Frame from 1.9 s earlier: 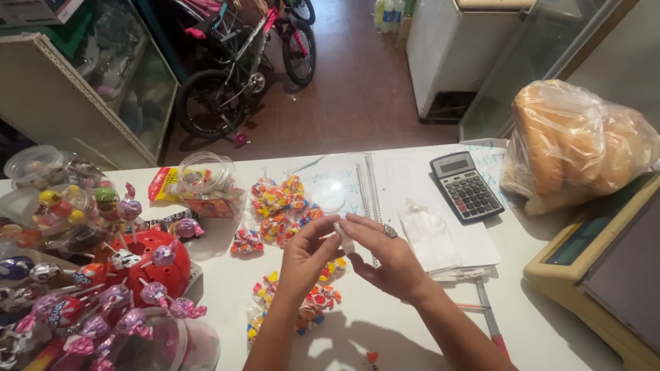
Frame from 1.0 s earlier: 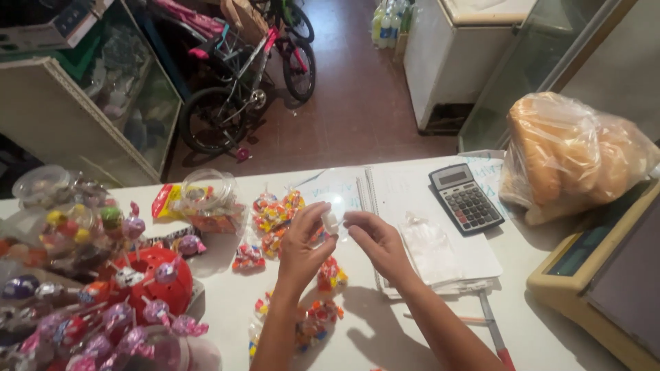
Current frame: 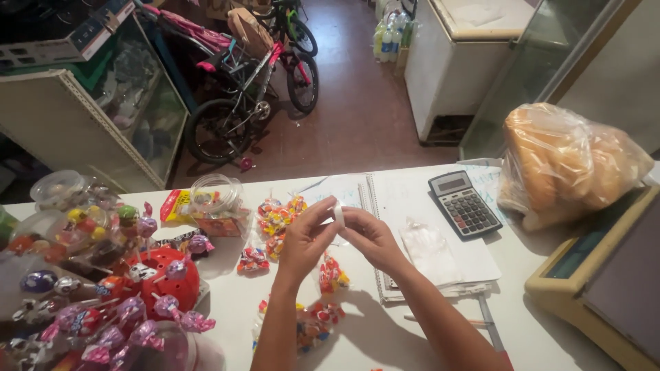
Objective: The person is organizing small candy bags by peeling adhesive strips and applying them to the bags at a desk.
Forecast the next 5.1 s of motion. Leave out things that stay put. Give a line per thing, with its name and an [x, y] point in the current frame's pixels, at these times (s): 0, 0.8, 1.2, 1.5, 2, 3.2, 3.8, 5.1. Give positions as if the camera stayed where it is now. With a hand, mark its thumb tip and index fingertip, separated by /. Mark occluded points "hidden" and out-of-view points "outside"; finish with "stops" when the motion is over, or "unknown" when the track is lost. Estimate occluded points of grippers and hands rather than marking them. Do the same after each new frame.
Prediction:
left hand: [340, 225]/[336, 199] [354, 228]/[355, 200] [351, 228]/[345, 197] [350, 227]/[337, 191] [353, 224]/[340, 197] [344, 215]/[339, 194] [356, 230]/[343, 197] [352, 230]/[343, 194]
right hand: [340, 229]/[330, 218] [356, 207]/[344, 210] [352, 211]/[337, 207] [352, 217]/[338, 212] [351, 222]/[337, 217] [348, 223]/[339, 211] [350, 219]/[343, 216] [351, 215]/[342, 214]

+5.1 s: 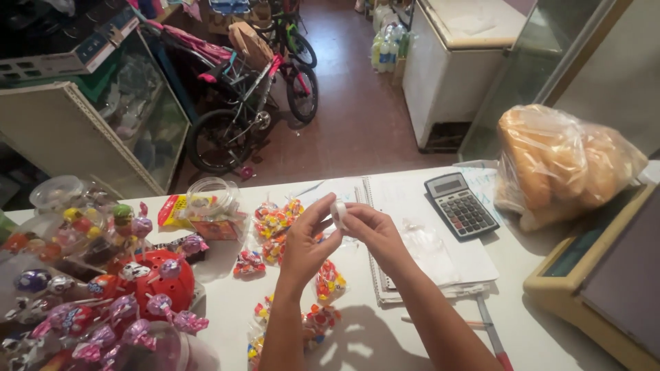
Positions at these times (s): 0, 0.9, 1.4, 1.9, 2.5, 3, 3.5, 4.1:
left hand: [344, 231]/[334, 196] [344, 229]/[338, 193] [345, 229]/[337, 198] [351, 232]/[339, 199] [334, 227]/[333, 208] stops
right hand: [343, 216]/[334, 216] [346, 212]/[335, 207] [347, 219]/[341, 221] [351, 213]/[341, 217] [345, 227]/[339, 225] [344, 230]/[341, 227] [343, 231]/[337, 225] [348, 231]/[345, 225]

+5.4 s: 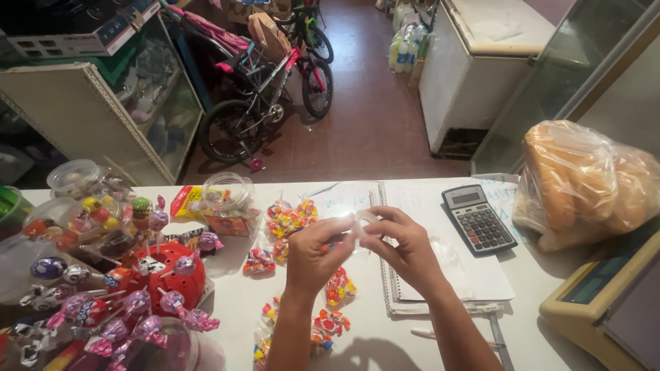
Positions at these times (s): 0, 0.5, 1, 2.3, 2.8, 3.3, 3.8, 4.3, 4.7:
small roll of clear tape: [364, 225] [365, 226] [367, 220] [362, 234] [365, 231] [363, 266] [363, 271] stops
knife with red handle: [500, 342] [500, 342] [500, 342] [500, 342] [500, 342] [500, 342] [500, 342] [507, 357] [512, 367]
left hand: [359, 235]/[355, 223] [355, 228]/[355, 227] [355, 228]/[357, 217] [319, 222]/[317, 226] [311, 220]/[309, 224] [341, 243]/[336, 245] [338, 245]/[342, 252] [348, 249]/[347, 254] [348, 246]/[354, 253]
right hand: [364, 242]/[361, 235] [363, 244]/[361, 236] [365, 237]/[364, 228] [363, 249]/[366, 242] [369, 251]/[367, 241] [362, 280]/[358, 273] [369, 283]/[365, 274] [405, 300]/[402, 275] outside

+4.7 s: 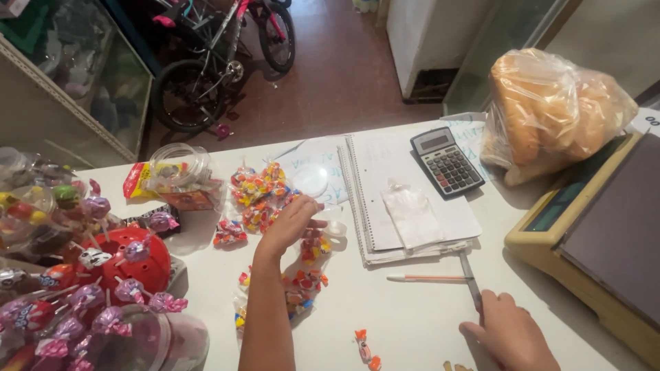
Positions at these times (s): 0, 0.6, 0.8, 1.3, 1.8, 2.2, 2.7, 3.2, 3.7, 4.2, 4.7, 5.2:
small roll of clear tape: [336, 229] [336, 229] [337, 230] [329, 228] [330, 214] [328, 219] [332, 213] [337, 225] [342, 238] [341, 248] [332, 254] [288, 250]
knife with red handle: [477, 299] [505, 288] [412, 295] [354, 269] [353, 268] [351, 262] [354, 257] [359, 244] [362, 247] [362, 252] [359, 257] [428, 227]
left hand: [315, 205]/[324, 211] [317, 206]/[325, 211] [318, 205]/[324, 211] [308, 201]/[318, 206] [310, 204]/[313, 212] [319, 204]/[317, 216] [322, 206]/[323, 216] [326, 219]/[327, 230] [336, 245]/[337, 253] [334, 250]/[332, 258] [324, 256]/[327, 263] [271, 254]/[280, 259]
right hand: [465, 324]/[483, 321] [510, 307]/[510, 309] [414, 301]/[404, 307] [359, 273]/[351, 281] [349, 255]/[343, 266] [346, 255]/[341, 262] [347, 248]/[342, 255] [356, 242]/[348, 246] [361, 245]/[353, 249] [359, 249]/[353, 257] [356, 254]/[356, 268] [421, 217]/[419, 222]

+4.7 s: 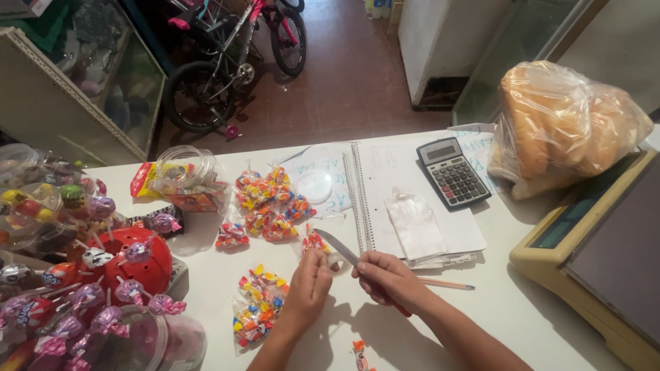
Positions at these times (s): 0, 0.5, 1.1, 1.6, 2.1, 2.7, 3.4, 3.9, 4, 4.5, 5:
small roll of clear tape: [334, 263] [290, 256] [312, 244] [312, 244] [262, 219] [248, 218] [284, 223] [342, 243] [342, 247] [340, 252] [332, 256]
knife with red handle: [361, 268] [432, 239] [390, 324] stops
left hand: [326, 264]/[329, 272] [273, 260]/[282, 264] [306, 257]/[313, 264] [314, 259]/[319, 265] [273, 236]/[275, 229] [263, 235]/[263, 226] [289, 239]/[284, 234] [345, 264]/[338, 243] [344, 267]/[336, 247] [350, 268]/[336, 247] [353, 253]/[338, 250]
right hand: [358, 264]/[357, 278] [426, 229]/[424, 233] [355, 273]/[356, 263] [329, 254]/[331, 258] [325, 193]/[329, 197] [316, 192]/[329, 188] [371, 252]/[362, 246] [358, 241]/[356, 220] [350, 242]/[347, 230] [350, 238]/[349, 238] [362, 231]/[361, 232]

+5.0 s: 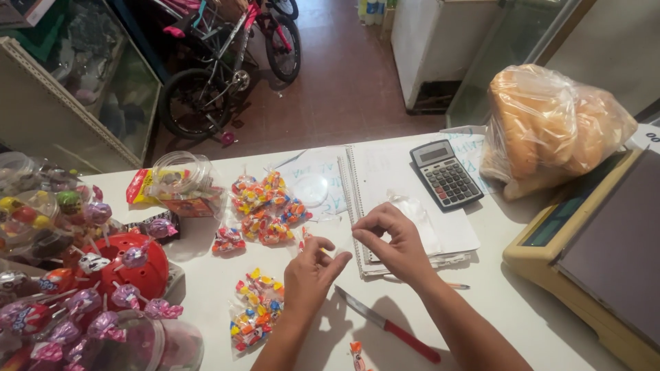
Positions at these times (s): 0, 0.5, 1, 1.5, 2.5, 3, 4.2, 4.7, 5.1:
small roll of clear tape: [328, 258] [335, 271] [336, 280] [326, 271] [336, 288] [331, 283] hidden hidden hidden
knife with red handle: [387, 325] [387, 325] [387, 325] [383, 322] [373, 280] [380, 279] [476, 250] [382, 301] [382, 301]
left hand: [348, 255]/[333, 252] [347, 272]/[331, 276] [350, 282]/[356, 248] [340, 275]/[336, 232] [348, 297]/[349, 247] [346, 292]/[347, 254] [315, 269]/[319, 258] [329, 277]/[336, 260] [329, 290]/[333, 263]
right hand: [356, 232]/[355, 233] [355, 233]/[355, 234] [355, 234]/[354, 233] [391, 336]/[395, 318] [381, 288]/[375, 279] [381, 284]/[382, 280] [517, 276]/[501, 257] [360, 283]/[354, 260] [361, 231]/[362, 236]

